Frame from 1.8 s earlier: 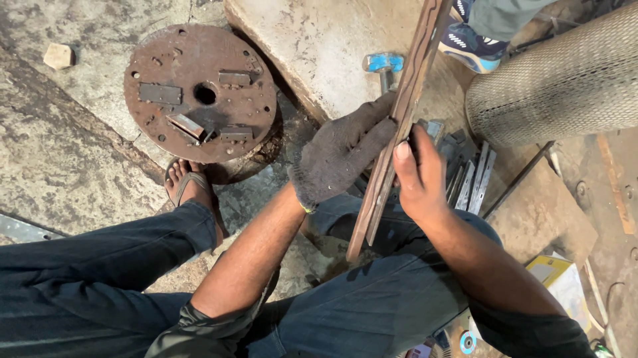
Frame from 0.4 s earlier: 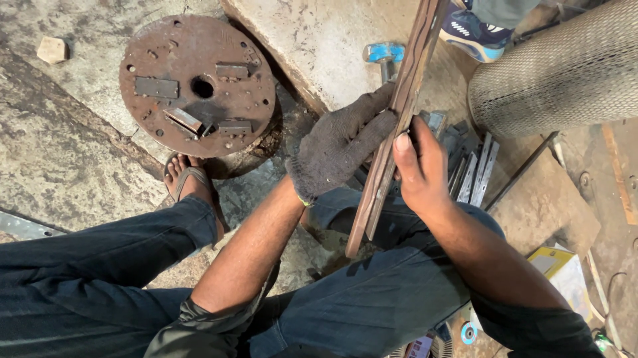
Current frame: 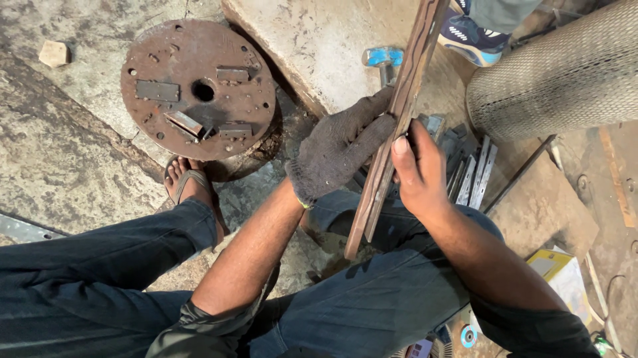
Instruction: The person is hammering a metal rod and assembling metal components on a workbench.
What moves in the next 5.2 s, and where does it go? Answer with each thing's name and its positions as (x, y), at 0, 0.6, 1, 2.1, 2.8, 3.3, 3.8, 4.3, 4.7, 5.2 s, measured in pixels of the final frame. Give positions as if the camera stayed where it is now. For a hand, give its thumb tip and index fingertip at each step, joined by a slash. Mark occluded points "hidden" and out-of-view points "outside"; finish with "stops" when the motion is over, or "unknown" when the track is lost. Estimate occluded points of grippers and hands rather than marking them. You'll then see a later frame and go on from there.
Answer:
rusty brown metal bar: (395, 111) (385, 111) (304, 152) hidden hidden (300, 120) stops
flat steel strip with holes: (407, 114) (397, 113) (383, 107) (330, 99) (333, 110) (334, 92) (336, 97) (328, 115) (326, 124) (323, 132)
blue-headed hammer: (386, 74) (386, 74) (386, 74) (409, 68) (426, 20) (396, 17) (384, 59) (385, 58) (386, 59) (396, 69)
left hand: (390, 126)/(389, 88) (382, 121)/(379, 93) (304, 164)/(297, 155) (320, 120)/(312, 134) (326, 129)/(319, 149) (326, 104)/(319, 122) (327, 113)/(318, 126) (318, 133)/(308, 153) (313, 143)/(306, 165) (311, 155)/(303, 172)
right hand: (400, 142)/(389, 132) (387, 137)/(388, 128) (377, 107)/(385, 117) (381, 101)/(402, 94) (403, 99)/(394, 118) (374, 98)/(372, 117) (363, 118)/(365, 138) (369, 110)/(368, 131) (374, 101)/(371, 123) (381, 103)/(385, 122)

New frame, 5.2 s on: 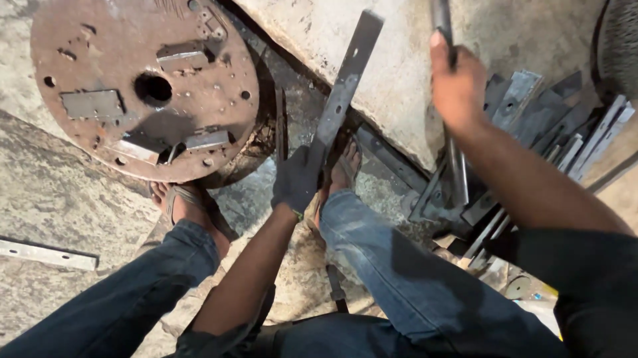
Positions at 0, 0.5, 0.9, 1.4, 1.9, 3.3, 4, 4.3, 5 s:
rusty brown metal bar: (281, 147) (281, 147) (281, 147) (281, 182) (360, 280) outside outside outside outside
flat steel strip with holes: (337, 107) (348, 117) (369, 119) (428, 171) (450, 195) (414, 200) (408, 201) (409, 192) (408, 200)
left hand: (320, 150)/(315, 165) (345, 183)/(335, 179) (327, 169)/(316, 158) (291, 159)/(277, 157) (374, 185)/(366, 117) (388, 286)/(379, 172) (383, 267)/(377, 154) (383, 263)/(376, 149) (383, 272)/(379, 161)
right hand: (431, 46)/(435, 75) (384, 92)/(405, 82) (353, 117)/(377, 116) (389, 235)/(400, 182) (416, 238)/(431, 192) (385, 249)/(402, 193) (381, 243)/(397, 198) (381, 237)/(402, 204) (378, 250)/(397, 198)

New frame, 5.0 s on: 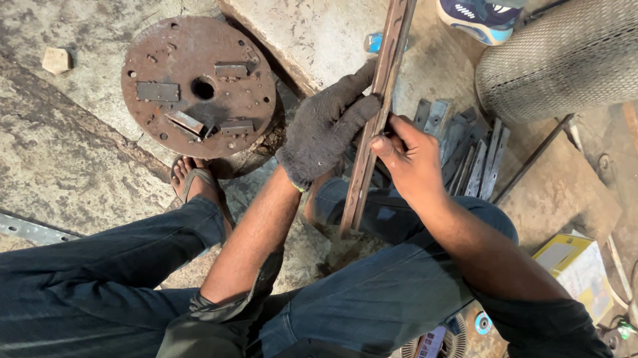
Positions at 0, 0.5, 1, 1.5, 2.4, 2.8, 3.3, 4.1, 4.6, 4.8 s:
rusty brown metal bar: (374, 107) (372, 108) (300, 141) (307, 121) stops
flat steel strip with holes: (384, 111) (382, 113) (383, 100) (342, 99) (328, 97) (328, 98) (324, 101) (324, 106) (333, 100) (343, 103)
blue-headed hammer: (377, 46) (377, 46) (377, 46) (377, 46) (380, 47) (370, 46) (374, 42) (373, 55) (394, 66) (396, 46)
left hand: (377, 107)/(371, 64) (374, 104)/(366, 61) (305, 140)/(299, 134) (317, 141)/(313, 138) (324, 107)/(315, 114) (325, 104)/(318, 114) (317, 121)/(310, 134) (312, 133)/(310, 150) (325, 133)/(327, 146) (344, 143)/(340, 148)
right hand: (370, 139)/(377, 125) (368, 135)/(377, 128) (373, 96)/(378, 98) (329, 104)/(349, 106) (386, 92)/(383, 112) (368, 88)/(370, 109) (368, 83)/(371, 107) (366, 86)/(369, 111) (387, 95)/(401, 92) (346, 104)/(362, 102)

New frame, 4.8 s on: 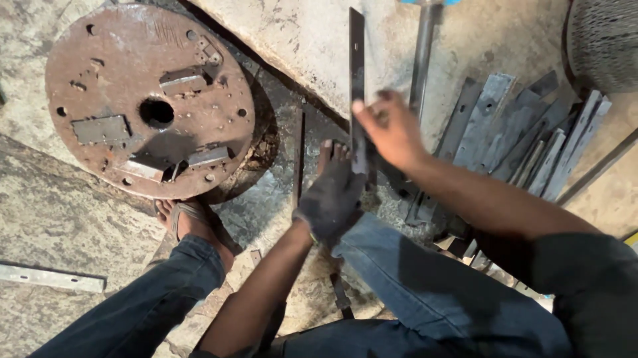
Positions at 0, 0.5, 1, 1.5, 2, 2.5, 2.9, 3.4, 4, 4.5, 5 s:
rusty brown metal bar: (298, 179) (296, 184) (316, 188) (369, 319) (351, 340) (349, 307) (352, 294) (350, 220) (354, 253) (361, 232) (363, 232)
flat steel strip with holes: (358, 104) (366, 102) (434, 134) (410, 165) (389, 180) (386, 201) (381, 200) (432, 190) (389, 166) (392, 178) (389, 191)
left hand: (359, 173)/(356, 171) (305, 175)/(290, 176) (322, 170)/(313, 160) (375, 228)/(367, 148) (368, 244)/(347, 145) (366, 220)/(359, 137) (360, 214)/(346, 134) (331, 158)/(334, 97) (365, 218)/(352, 127) (365, 203)/(360, 122) (366, 213)/(358, 126)
right hand: (362, 103)/(386, 88) (366, 113)/(357, 112) (411, 222)/(396, 166) (391, 234)/(392, 192) (370, 245)/(369, 198) (375, 234)/(382, 205) (373, 228)/(374, 203) (400, 205)/(428, 175) (383, 207)/(382, 158) (389, 203)/(375, 180) (381, 216)/(367, 195)

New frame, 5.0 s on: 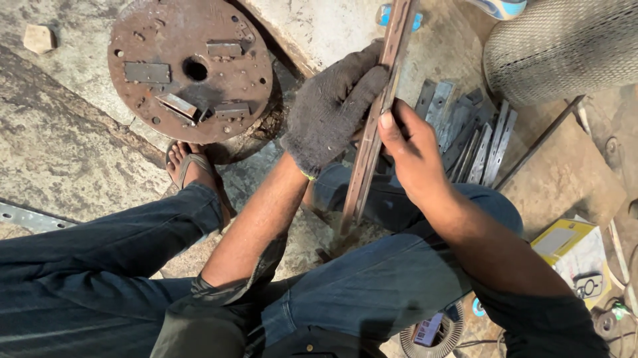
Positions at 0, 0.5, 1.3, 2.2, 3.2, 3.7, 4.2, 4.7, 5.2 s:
rusty brown metal bar: (378, 104) (374, 103) (368, 105) (291, 146) (277, 188) stops
flat steel strip with holes: (388, 104) (389, 102) (385, 105) (377, 92) (331, 88) (330, 81) (328, 81) (324, 84) (324, 89)
blue-headed hammer: (409, 28) (409, 28) (409, 28) (409, 28) (390, 71) (394, 37) (372, 46) (373, 32) (381, 38)
left hand: (384, 77)/(377, 44) (382, 78)/(380, 46) (378, 82)/(375, 53) (297, 137)/(290, 137) (328, 103)/(322, 116) (330, 87)/(324, 99) (328, 90)/(324, 105) (319, 106)/(317, 116) (314, 116)/(309, 130)
right hand: (383, 116)/(370, 118) (384, 118)/(373, 122) (381, 118)/(372, 129) (367, 84)/(374, 91) (386, 95)/(401, 96) (390, 88)/(395, 99) (367, 94)/(378, 106) (365, 80)/(376, 93) (371, 80)/(378, 93)

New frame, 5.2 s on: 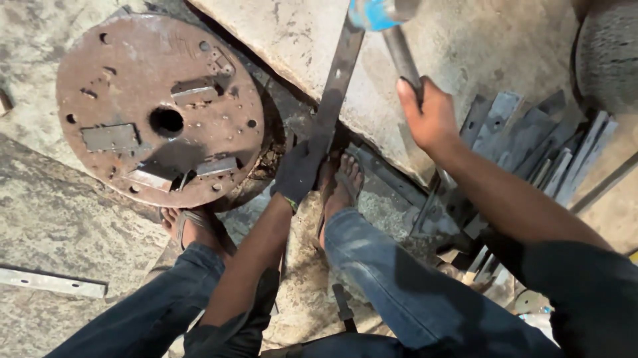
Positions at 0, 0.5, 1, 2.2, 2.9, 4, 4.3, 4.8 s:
rusty brown metal bar: (282, 243) (282, 243) (282, 243) (282, 243) (256, 199) outside outside outside
flat steel strip with holes: (334, 92) (332, 92) (334, 72) (325, 95) (355, 116) (416, 199) (408, 213) (402, 222)
blue-headed hammer: (409, 78) (408, 84) (396, 117) (418, 52) (360, 82) (360, 82) hidden hidden
left hand: (322, 138)/(319, 145) (320, 135)/(315, 153) (325, 116)/(319, 127) (318, 182)/(314, 167) (289, 180)/(266, 172) (328, 258)/(348, 181) (350, 273)/(357, 186) (351, 269)/(348, 181)
right hand: (399, 86)/(411, 98) (397, 96)/(409, 109) (385, 126)/(403, 134) (415, 63)/(441, 70) (354, 120)/(363, 118) (403, 257)/(415, 253) (393, 266)/(404, 259) (388, 271)/(398, 263)

